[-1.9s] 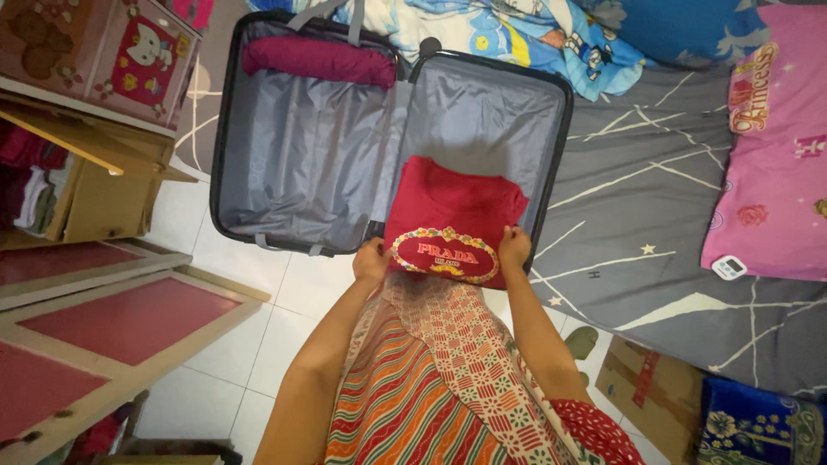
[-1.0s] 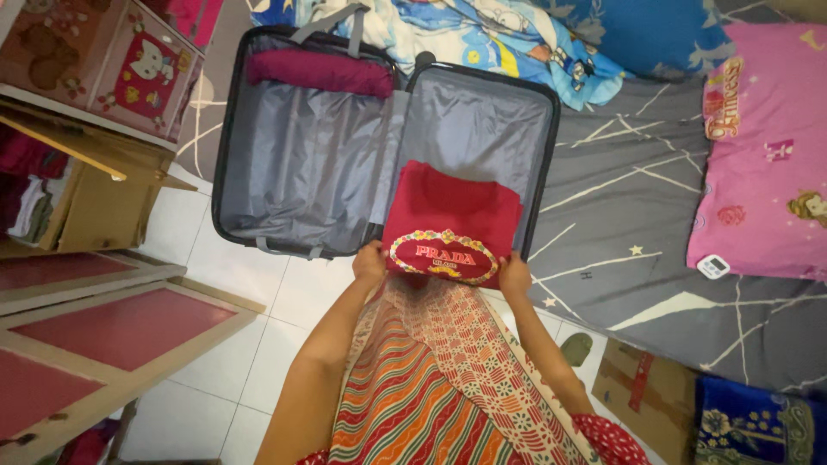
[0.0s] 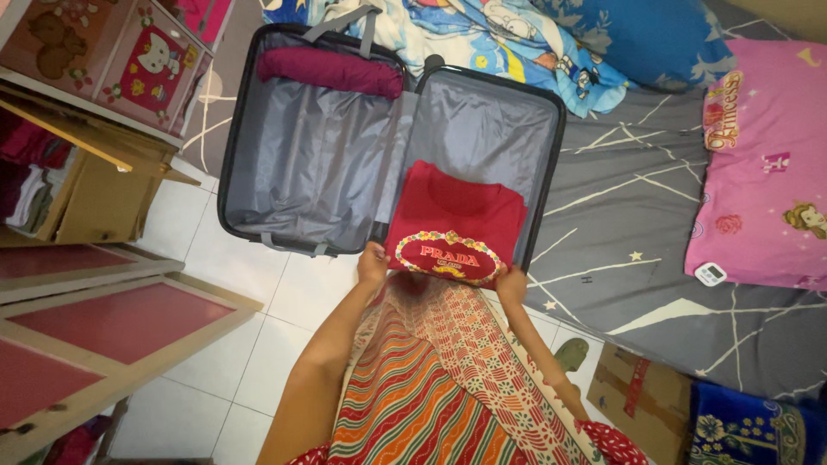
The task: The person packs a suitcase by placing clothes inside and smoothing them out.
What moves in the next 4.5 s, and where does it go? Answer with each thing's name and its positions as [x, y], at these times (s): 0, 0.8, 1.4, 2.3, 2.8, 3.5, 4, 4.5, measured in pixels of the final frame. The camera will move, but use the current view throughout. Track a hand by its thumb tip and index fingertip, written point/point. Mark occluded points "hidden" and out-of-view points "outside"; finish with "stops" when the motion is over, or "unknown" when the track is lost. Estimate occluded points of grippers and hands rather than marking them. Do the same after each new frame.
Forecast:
red Prada T-shirt: [457, 225] [455, 224] [456, 226] [458, 230] [452, 233] [448, 244] [444, 245] [438, 240]
left hand: [391, 254]/[383, 248] [392, 254]/[381, 241] [397, 253]/[377, 243] [394, 263]/[386, 253] [394, 260]/[391, 238] [399, 256]/[387, 227] [405, 248]/[387, 217] [401, 221]/[389, 191]
right hand: [500, 257]/[511, 261] [484, 263]/[502, 264] [486, 253]/[495, 256] [493, 264]/[517, 241] [486, 250]/[507, 238] [490, 230]/[504, 227] [486, 230]/[506, 225] [482, 226]/[496, 214]

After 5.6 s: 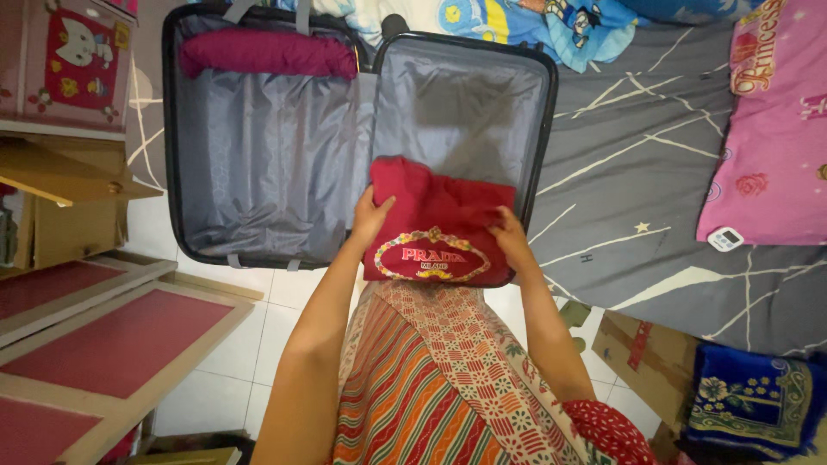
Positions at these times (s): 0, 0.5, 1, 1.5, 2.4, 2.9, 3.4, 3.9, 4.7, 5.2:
red Prada T-shirt: [439, 225] [442, 226] [446, 229] [449, 231] [448, 228] [461, 196] [456, 199] [457, 201] [477, 198] [490, 215]
left hand: [397, 202]/[388, 193] [403, 223]/[393, 210] [399, 251]/[390, 235] [395, 255]/[373, 235] [398, 241]/[397, 234] [409, 221]/[407, 192] [398, 224]/[378, 204] [408, 221]/[397, 213] [481, 268]/[471, 220] [442, 258]/[440, 235]
right hand: [484, 225]/[487, 210] [481, 245]/[494, 222] [496, 243]/[509, 238] [501, 250]/[516, 244] [482, 248]/[499, 246] [505, 223]/[509, 204] [500, 220]/[524, 208] [492, 225]/[514, 216] [459, 210]/[481, 198] [497, 219]/[506, 201]

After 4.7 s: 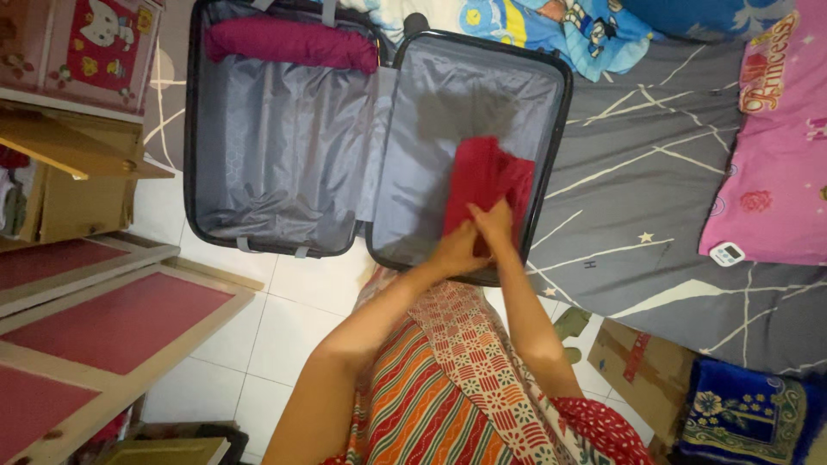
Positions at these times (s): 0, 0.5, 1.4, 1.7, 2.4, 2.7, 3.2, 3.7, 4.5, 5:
red Prada T-shirt: [488, 191] [500, 210] [454, 200] [452, 199] [455, 197] [455, 197] [453, 196] [451, 198] [460, 203] [446, 200]
left hand: [490, 259]/[483, 211] [450, 250]/[449, 227] [393, 232]/[376, 209] [394, 227]/[383, 216] [400, 244]/[379, 213] [392, 238]/[385, 229] [386, 236]/[378, 235] [390, 247]/[402, 224] [499, 198]/[512, 194] [520, 185]/[520, 186]
right hand: [470, 203]/[492, 192] [507, 214]/[517, 197] [507, 229]/[519, 228] [494, 245]/[510, 240] [489, 242]/[508, 235] [504, 231]/[502, 238] [512, 227]/[502, 238] [505, 234]/[504, 245] [507, 239]/[520, 234] [512, 236]/[517, 232]

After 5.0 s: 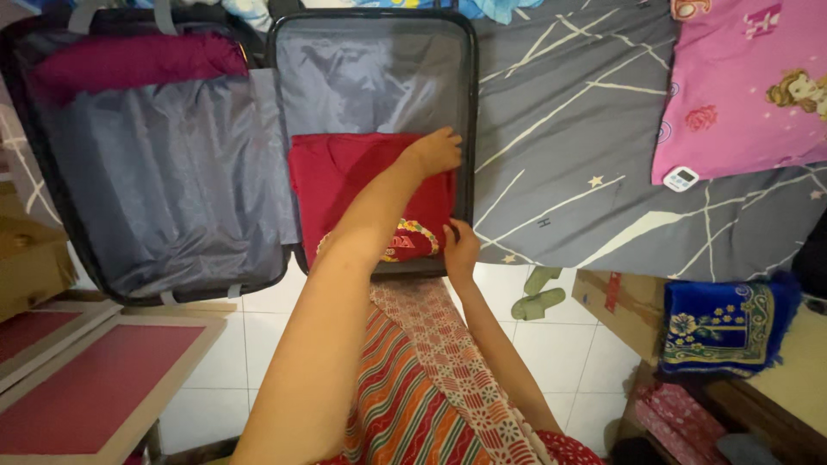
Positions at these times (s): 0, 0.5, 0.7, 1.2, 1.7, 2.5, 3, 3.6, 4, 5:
red Prada T-shirt: [372, 200] [376, 204] [378, 204] [371, 205] [382, 209] [379, 204] [384, 204] [390, 199] [384, 199] [430, 194]
left hand: [448, 164]/[450, 165] [452, 155]/[456, 154] [454, 156]/[455, 156] [434, 169]/[443, 164] [438, 169]/[440, 162] [454, 161]/[459, 150] [446, 213]/[445, 180] [353, 222]/[335, 201] [353, 248]/[315, 228] [418, 235]/[393, 228]
right hand: [446, 225]/[452, 220] [449, 230]/[454, 227] [450, 232]/[457, 227] [443, 225]/[459, 210] [442, 205]/[445, 205] [459, 247]/[467, 238] [446, 233]/[457, 231] [428, 226]/[451, 210] [394, 229]/[402, 203] [448, 208]/[452, 181]

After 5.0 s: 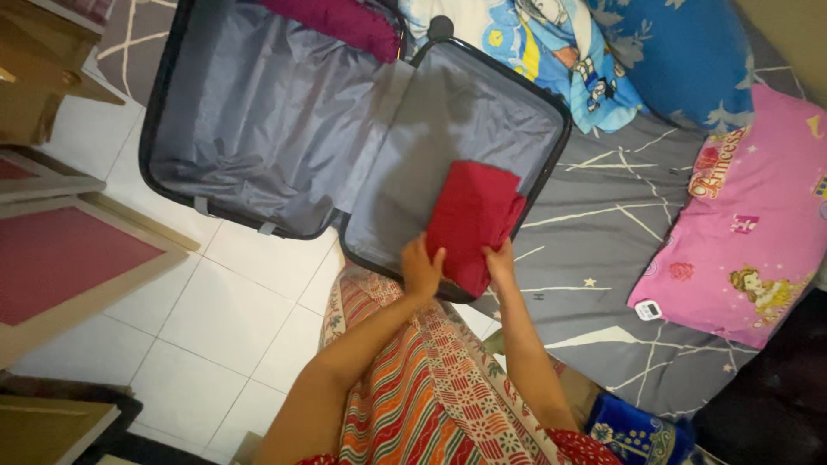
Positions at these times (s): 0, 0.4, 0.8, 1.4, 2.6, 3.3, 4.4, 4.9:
red Prada T-shirt: [473, 223] [476, 220] [464, 233] [278, 243] outside outside hidden hidden
left hand: [449, 252]/[431, 235] [451, 249]/[449, 247] [457, 252]/[457, 248] [264, 296]/[273, 274] outside outside outside outside
right hand: [480, 243]/[492, 223] [483, 233]/[500, 226] [492, 235]/[463, 239] [313, 220]/[296, 223] outside outside outside outside

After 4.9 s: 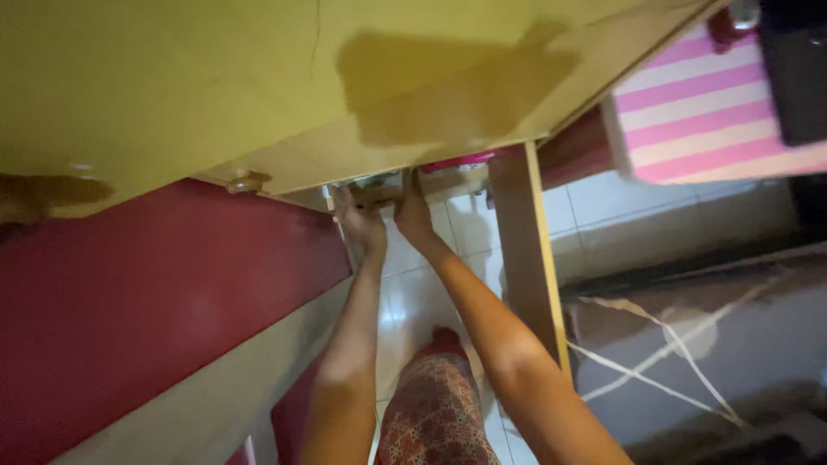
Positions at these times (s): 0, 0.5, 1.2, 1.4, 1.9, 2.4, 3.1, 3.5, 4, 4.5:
left hand: [367, 201]/[347, 181] [475, 304]/[458, 278] outside/[789, 454] outside outside outside outside outside outside outside
right hand: [399, 199]/[408, 164] [505, 308]/[530, 277] outside outside outside outside outside outside outside outside

